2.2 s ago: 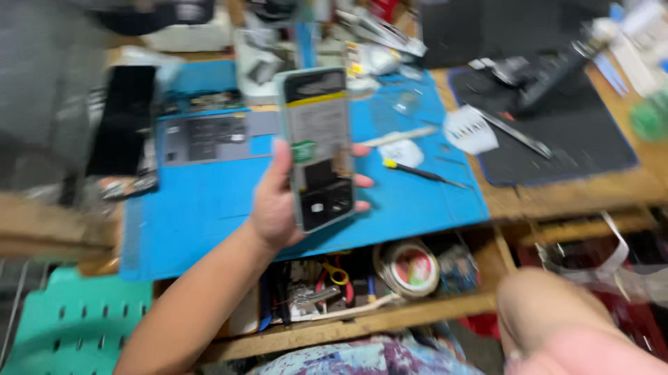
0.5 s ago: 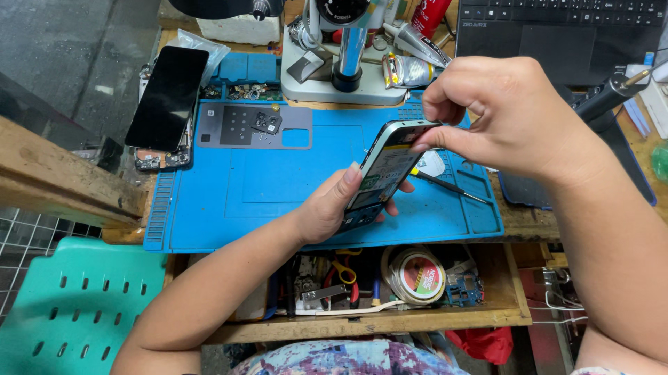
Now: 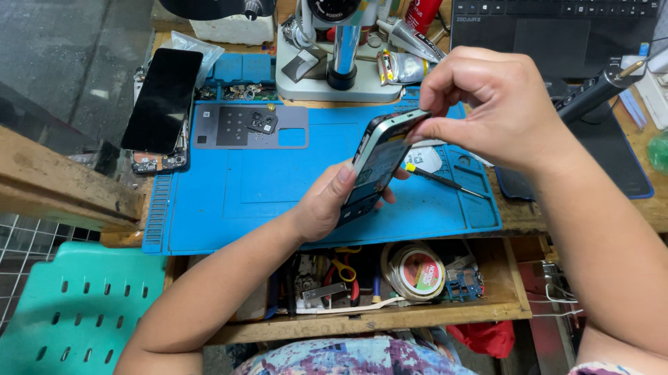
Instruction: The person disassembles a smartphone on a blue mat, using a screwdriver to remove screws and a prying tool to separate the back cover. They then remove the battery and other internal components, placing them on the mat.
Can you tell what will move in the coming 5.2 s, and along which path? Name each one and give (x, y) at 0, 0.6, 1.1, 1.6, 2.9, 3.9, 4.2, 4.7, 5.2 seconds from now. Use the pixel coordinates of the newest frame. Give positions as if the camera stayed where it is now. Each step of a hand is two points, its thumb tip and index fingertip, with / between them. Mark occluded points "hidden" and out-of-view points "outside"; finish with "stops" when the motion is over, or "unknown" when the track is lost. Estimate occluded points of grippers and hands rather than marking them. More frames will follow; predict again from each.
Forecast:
opened smartphone with exposed battery: (378, 167) (374, 159) (360, 170) (348, 177) (316, 162) (308, 168) (307, 170) (298, 169) (295, 164)
mint-edged phone housing frame: (378, 167) (374, 159) (360, 170) (348, 177) (316, 162) (308, 168) (307, 170) (298, 169) (295, 164)
left hand: (346, 168)/(398, 169) (349, 179)/(395, 160) (327, 184)/(384, 127) (316, 174)/(377, 121) (265, 141)/(326, 99) (245, 162)/(308, 119) (240, 165)/(301, 121) (228, 166)/(285, 120) (213, 179)/(260, 122)
right hand: (417, 129)/(426, 104) (406, 123)/(419, 104) (389, 153)/(395, 125) (372, 157)/(372, 137) (350, 183)/(357, 159) (343, 196)/(359, 165) (345, 196)/(363, 168) (348, 198)/(361, 168) (358, 175)/(366, 148)

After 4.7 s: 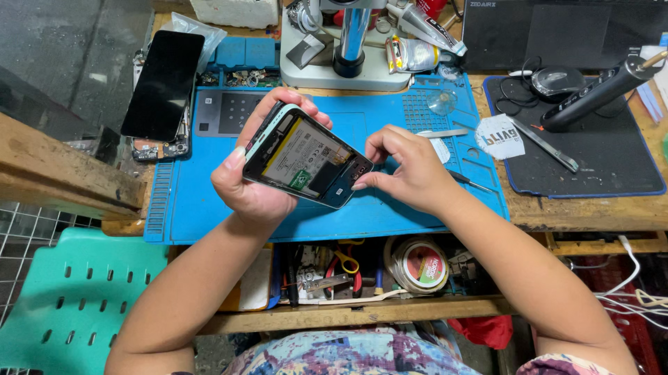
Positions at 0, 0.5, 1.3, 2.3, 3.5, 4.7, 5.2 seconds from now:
opened smartphone with exposed battery: (307, 156) (303, 151) (378, 171) (354, 182) (357, 187) stops
mint-edged phone housing frame: (307, 156) (303, 151) (378, 171) (354, 182) (357, 187) stops
silver metal tweezers: (440, 133) (440, 133) hidden (408, 136) (369, 175) stops
left hand: (236, 151)/(295, 104) (221, 163)/(270, 105) (273, 116)/(354, 103) (302, 127)/(384, 142) (311, 134)/(380, 145) stops
right hand: (356, 188)/(371, 158) (367, 165)/(376, 137) (432, 134)/(410, 105) (427, 147)/(415, 124) (384, 185)/(376, 168) stops

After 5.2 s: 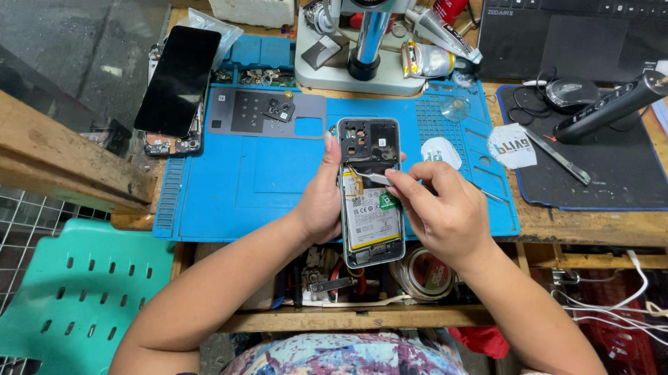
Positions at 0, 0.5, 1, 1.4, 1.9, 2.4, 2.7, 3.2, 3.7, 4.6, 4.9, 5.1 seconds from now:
opened smartphone with exposed battery: (371, 193) (370, 191) (369, 187) (354, 173) (400, 131) (390, 189) (378, 194) stops
mint-edged phone housing frame: (371, 193) (370, 191) (370, 187) (354, 173) (401, 131) (390, 189) (378, 194) stops
silver metal tweezers: (383, 180) (393, 191) (481, 157) (489, 163) stops
left hand: (327, 136)/(396, 150) (323, 133)/(397, 148) (321, 131)/(397, 147) (294, 140)/(368, 128) (364, 156)/(390, 115) (325, 247)/(309, 192) (326, 247)/(307, 196) (330, 239)/(318, 160) (343, 225)/(338, 155) stops
right hand: (393, 189)/(391, 173) (407, 197)/(403, 179) (476, 164)/(478, 148) (370, 270)/(407, 169) (422, 204)/(433, 123) (422, 238)/(423, 167) (409, 237)/(409, 168) (408, 235)/(403, 169) (409, 233)/(407, 167) stops

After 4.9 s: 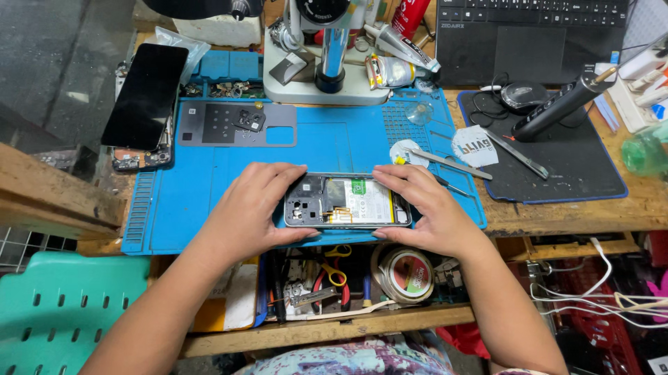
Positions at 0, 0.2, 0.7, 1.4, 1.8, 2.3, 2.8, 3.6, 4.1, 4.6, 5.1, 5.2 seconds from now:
mint-edged phone housing frame: (348, 201) (347, 201) (347, 201) (345, 201) (344, 201) (348, 201) (351, 197) (341, 183) (339, 163) (347, 96) stops
left hand: (312, 236)/(300, 167) (312, 235)/(300, 168) (312, 235)/(300, 168) (311, 234)/(299, 167) (311, 233)/(299, 167) (299, 219)/(301, 173) (288, 208)/(301, 172) (274, 188)/(285, 159) (273, 176)/(269, 149) (288, 187)/(277, 149) (311, 235)/(293, 157) (310, 234)/(292, 161)
right hand: (380, 237)/(376, 175) (379, 237)/(375, 174) (379, 237)/(375, 174) (377, 238)/(373, 176) (377, 238)/(373, 176) (380, 231)/(373, 177) (400, 197)/(379, 181) (405, 191)/(393, 169) (405, 165)/(396, 159) (403, 94)/(396, 93) (411, 117)/(420, 78) (416, 131)/(418, 98)

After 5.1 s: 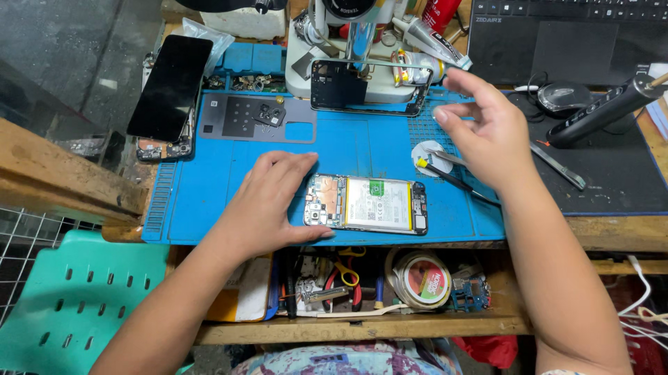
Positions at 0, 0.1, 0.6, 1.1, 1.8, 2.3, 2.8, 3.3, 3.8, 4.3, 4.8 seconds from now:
left hand: (327, 235)/(313, 154) (327, 233)/(311, 158) (329, 239)/(312, 175) (330, 239)/(313, 175) (330, 238)/(319, 176) (328, 237)/(322, 175) (329, 243)/(328, 173) (331, 242)/(323, 170) stops
right hand: (439, 116)/(451, 74) (444, 131)/(448, 95) (384, 245)/(383, 181) (380, 242)/(382, 182) (380, 241)/(380, 190) (383, 243)/(391, 185) (383, 243)/(388, 191) (385, 220)/(367, 205) (384, 199)/(376, 184) (349, 201)/(339, 191) (349, 205)/(349, 195)

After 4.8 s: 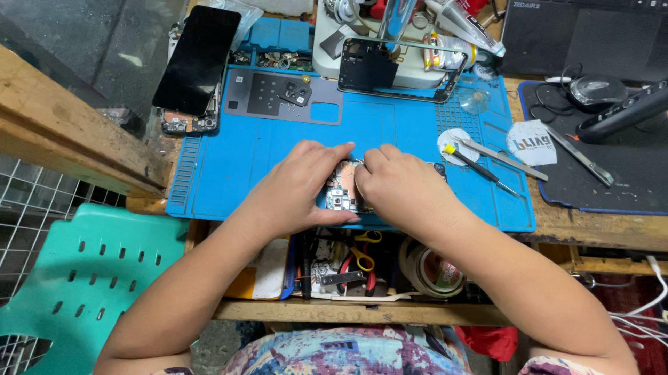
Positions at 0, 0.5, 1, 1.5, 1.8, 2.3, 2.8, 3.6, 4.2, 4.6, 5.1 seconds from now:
left hand: (353, 221)/(349, 145) (354, 220)/(350, 150) (354, 221)/(359, 174) stops
right hand: (372, 188)/(373, 178) (381, 169)/(378, 159) (465, 173)/(465, 161) (413, 187)/(400, 172) (410, 187)/(400, 171) (416, 181)/(400, 168) (413, 178)/(403, 173) (423, 180)/(404, 173) (426, 175)/(408, 174) (418, 183)/(413, 177) (416, 174)/(402, 173)

